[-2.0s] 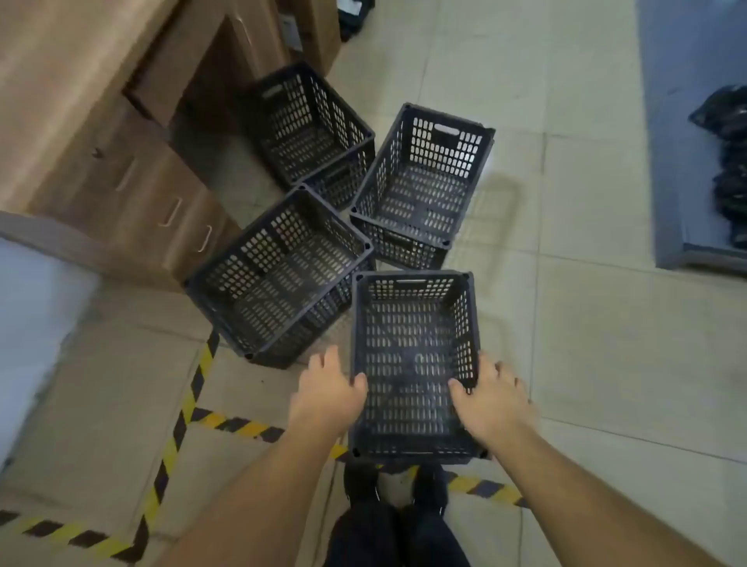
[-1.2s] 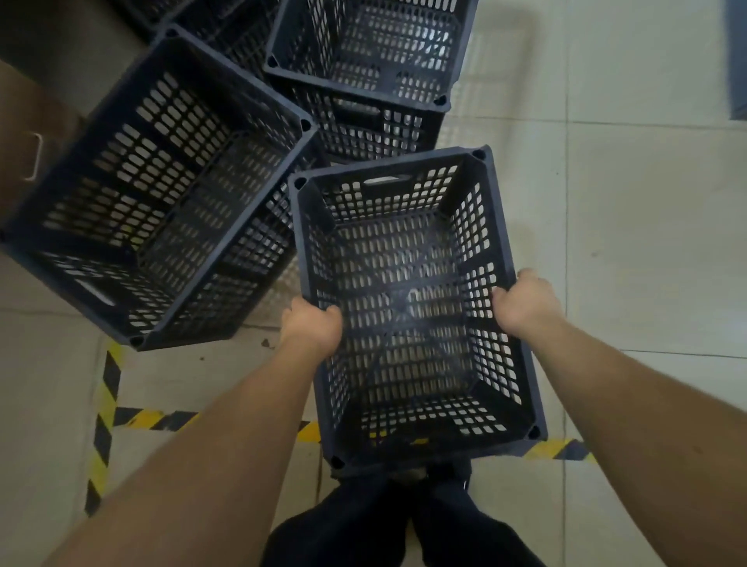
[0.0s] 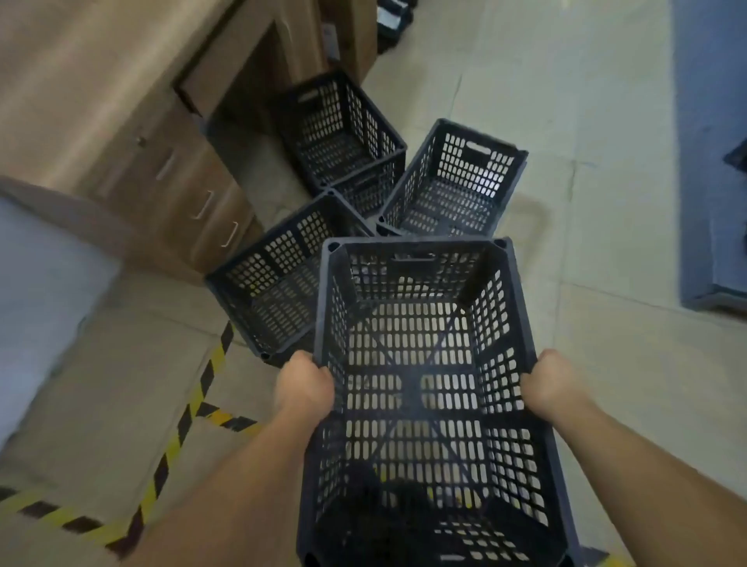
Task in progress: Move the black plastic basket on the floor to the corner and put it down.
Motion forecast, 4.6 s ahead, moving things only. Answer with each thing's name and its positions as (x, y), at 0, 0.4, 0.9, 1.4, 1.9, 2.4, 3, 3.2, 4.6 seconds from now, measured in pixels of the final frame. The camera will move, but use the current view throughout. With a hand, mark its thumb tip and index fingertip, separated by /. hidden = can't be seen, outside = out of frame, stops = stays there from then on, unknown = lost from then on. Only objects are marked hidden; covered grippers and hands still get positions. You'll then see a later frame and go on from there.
black plastic basket: (423, 397) (300, 401) (61, 448) outside outside (40, 408) (72, 398) (76, 396) (166, 332)
left hand: (320, 365)/(315, 365) (149, 426)/(149, 422) outside outside outside outside outside outside outside
right hand: (530, 376)/(537, 375) (405, 347)/(405, 349) (120, 353)/(137, 345) outside/(1, 334) outside (15, 333)/(27, 329) (55, 338)/(62, 334) (53, 337)/(61, 332) (8, 317)/(48, 297)

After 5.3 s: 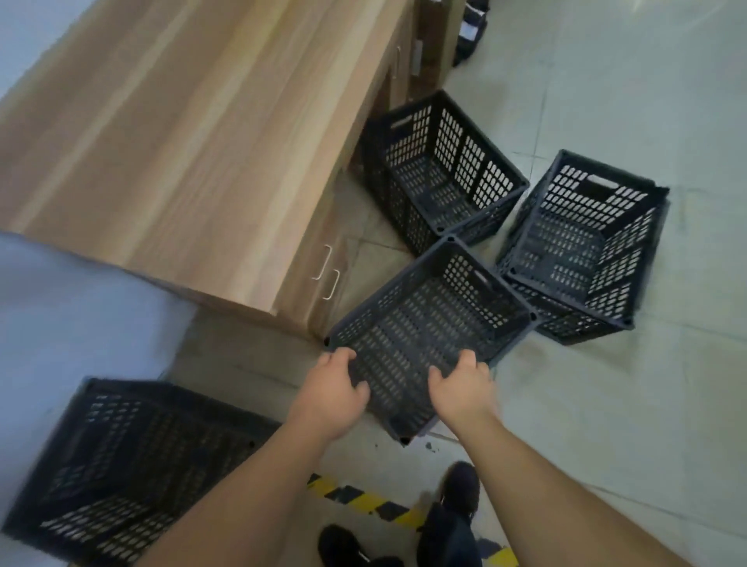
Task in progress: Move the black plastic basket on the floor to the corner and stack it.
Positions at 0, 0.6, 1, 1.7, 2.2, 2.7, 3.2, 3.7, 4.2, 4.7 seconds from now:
black plastic basket: (430, 337) (430, 337) (430, 337) (437, 338) (454, 356) (470, 397) (401, 502) outside outside outside
left hand: (364, 377)/(355, 347) (456, 313)/(441, 294) (435, 303)/(426, 289) (406, 294)/(394, 289) (409, 301)/(397, 304) (386, 378)/(378, 386) (292, 542)/(297, 559) outside outside outside
right hand: (436, 361)/(463, 354) (538, 349)/(554, 360) (506, 358)/(518, 372) (489, 380)/(494, 378) (534, 392)/(539, 392) (568, 403)/(571, 399) (504, 450)/(506, 444) (322, 496)/(327, 480) (185, 462)/(193, 447) (83, 438)/(95, 426)

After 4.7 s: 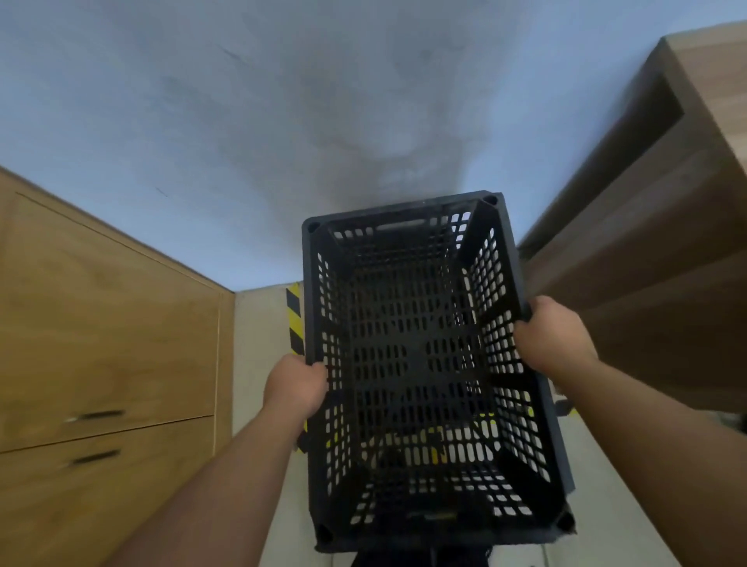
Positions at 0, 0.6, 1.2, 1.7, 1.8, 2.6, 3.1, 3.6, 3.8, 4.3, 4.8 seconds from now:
black plastic basket: (423, 368) (409, 305) (408, 299) (410, 306) (426, 307) stops
left hand: (316, 363)/(318, 372) (307, 314)/(313, 327) (305, 303)/(308, 306) (312, 312)/(297, 302) (316, 311)/(303, 299) (558, 330)/(530, 295) outside unknown
right hand: (523, 322)/(526, 318) (501, 267)/(502, 266) (493, 258)/(497, 256) (500, 279)/(513, 270) (507, 283)/(519, 273) outside unknown

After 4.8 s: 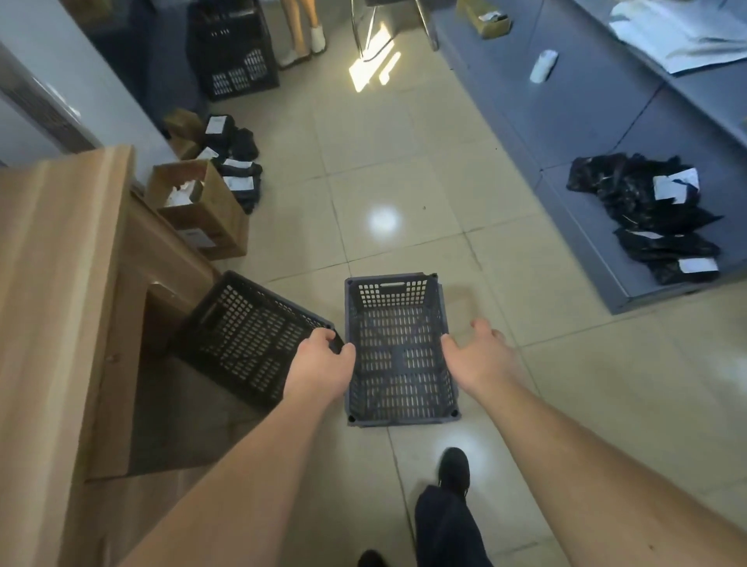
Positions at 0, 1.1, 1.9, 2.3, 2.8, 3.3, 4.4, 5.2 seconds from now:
black plastic basket with chipped corner: (399, 348) (397, 347) (404, 355) (424, 351) (402, 337) (355, 385) outside outside
left hand: (348, 338)/(330, 326) (358, 335)/(343, 333) (360, 336)/(352, 345) (360, 329)/(362, 335) (324, 338)/(324, 343) (271, 458)/(265, 460) outside unknown
right hand: (451, 330)/(473, 319) (433, 330)/(447, 330) (452, 337)/(454, 336) (477, 323)/(477, 324) (466, 290)/(464, 290) (406, 314)/(406, 317) outside outside

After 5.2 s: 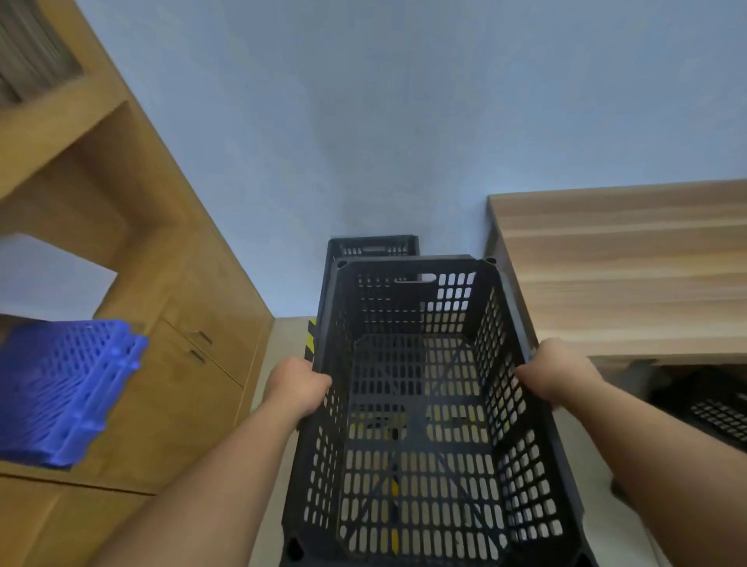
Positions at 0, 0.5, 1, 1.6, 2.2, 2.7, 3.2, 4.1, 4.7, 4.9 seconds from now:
black plastic basket with chipped corner: (423, 409) (393, 338) (384, 291) (374, 278) (371, 278) (375, 277) (378, 278) (371, 251) stops
left hand: (323, 381)/(318, 389) (303, 290)/(301, 297) (307, 242)/(306, 248) (304, 227)/(306, 229) (302, 230)/(303, 226) (306, 230)/(305, 224) (305, 232)/(307, 230) (413, 210)/(411, 195) (646, 294)/(637, 277) (727, 329)/(714, 311)
right hand: (520, 370)/(533, 375) (468, 280)/(476, 285) (442, 220)/(450, 222) (425, 214)/(428, 219) (420, 217)/(421, 218) (423, 217)/(425, 218) (426, 222)/(427, 223) (512, 234)/(524, 244) outside outside

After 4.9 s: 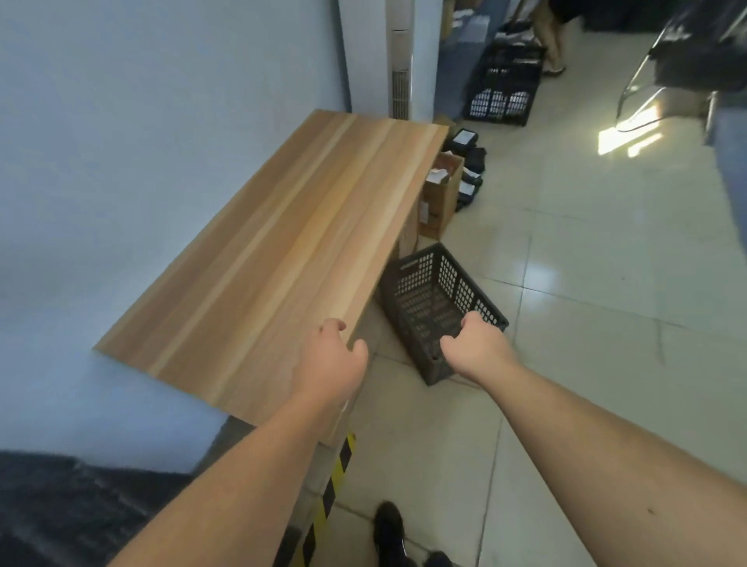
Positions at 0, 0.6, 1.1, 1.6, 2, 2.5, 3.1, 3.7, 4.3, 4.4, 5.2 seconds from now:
black plastic basket: (441, 310) (441, 310) (441, 310) (441, 310) (441, 310) (447, 309) (452, 312) (498, 300) (531, 276) (530, 279) (515, 355)
left hand: (357, 337)/(342, 321) (434, 282)/(419, 273) (474, 252)/(457, 250) (443, 261)/(428, 264) (434, 288)/(421, 292) (420, 306)/(407, 311) (415, 312)/(411, 318) (444, 294)/(442, 296) (477, 282)/(476, 285) (479, 287)/(478, 289) (471, 409)/(470, 411)
right hand: (449, 335)/(464, 326) (522, 289)/(532, 289) (540, 248)/(545, 249) (505, 248)/(512, 249) (492, 271)/(498, 272) (478, 286)/(485, 282) (487, 285)/(488, 284) (542, 260)/(544, 259) (590, 234)/(595, 232) (590, 233)/(597, 233) (564, 277)/(577, 276)

